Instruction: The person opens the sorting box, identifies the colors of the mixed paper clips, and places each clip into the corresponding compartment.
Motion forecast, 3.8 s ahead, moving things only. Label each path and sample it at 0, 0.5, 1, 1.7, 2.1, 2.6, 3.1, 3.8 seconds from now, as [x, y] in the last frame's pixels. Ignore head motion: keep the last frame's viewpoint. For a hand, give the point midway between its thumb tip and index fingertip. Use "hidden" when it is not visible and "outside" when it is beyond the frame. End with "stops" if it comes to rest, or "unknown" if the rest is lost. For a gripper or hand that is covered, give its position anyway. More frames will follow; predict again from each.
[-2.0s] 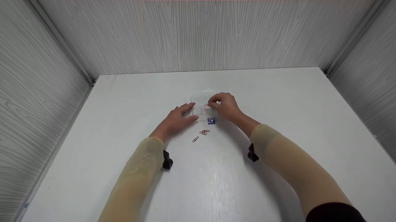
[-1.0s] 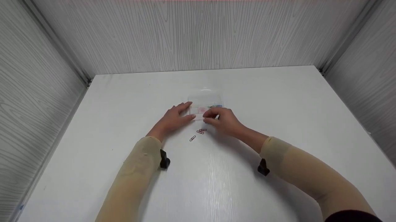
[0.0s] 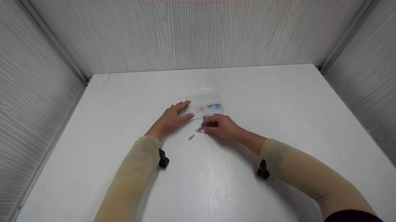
red paper clip: [201, 128] [201, 129] [202, 132] [202, 132] [202, 132] [202, 128] [217, 106] [217, 109]
right hand: [201, 125] [200, 126] [201, 129] [201, 129] [202, 129] [202, 124] [216, 104] [215, 106]

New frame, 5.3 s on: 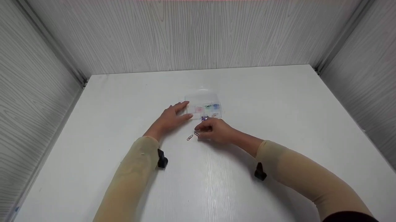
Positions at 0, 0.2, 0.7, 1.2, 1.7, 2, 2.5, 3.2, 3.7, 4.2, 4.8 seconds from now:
red paper clip: [197, 134] [197, 134] [197, 135] [198, 137] [199, 135] [201, 126] [211, 107] [215, 111] hidden hidden hidden
right hand: [194, 131] [193, 133] [194, 134] [196, 136] [196, 133] [199, 123] [210, 104] [212, 104] [206, 107] [191, 125] [188, 134]

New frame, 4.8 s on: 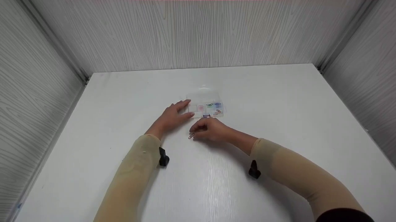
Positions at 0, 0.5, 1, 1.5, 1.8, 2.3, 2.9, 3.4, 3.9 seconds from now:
red paper clip: [191, 136] [191, 136] [191, 139] [192, 139] [192, 140] [191, 138] [192, 134] [209, 105] [213, 108]
right hand: [189, 133] [189, 134] [189, 135] [190, 136] [191, 136] [189, 137] [191, 131] [208, 104] [211, 104]

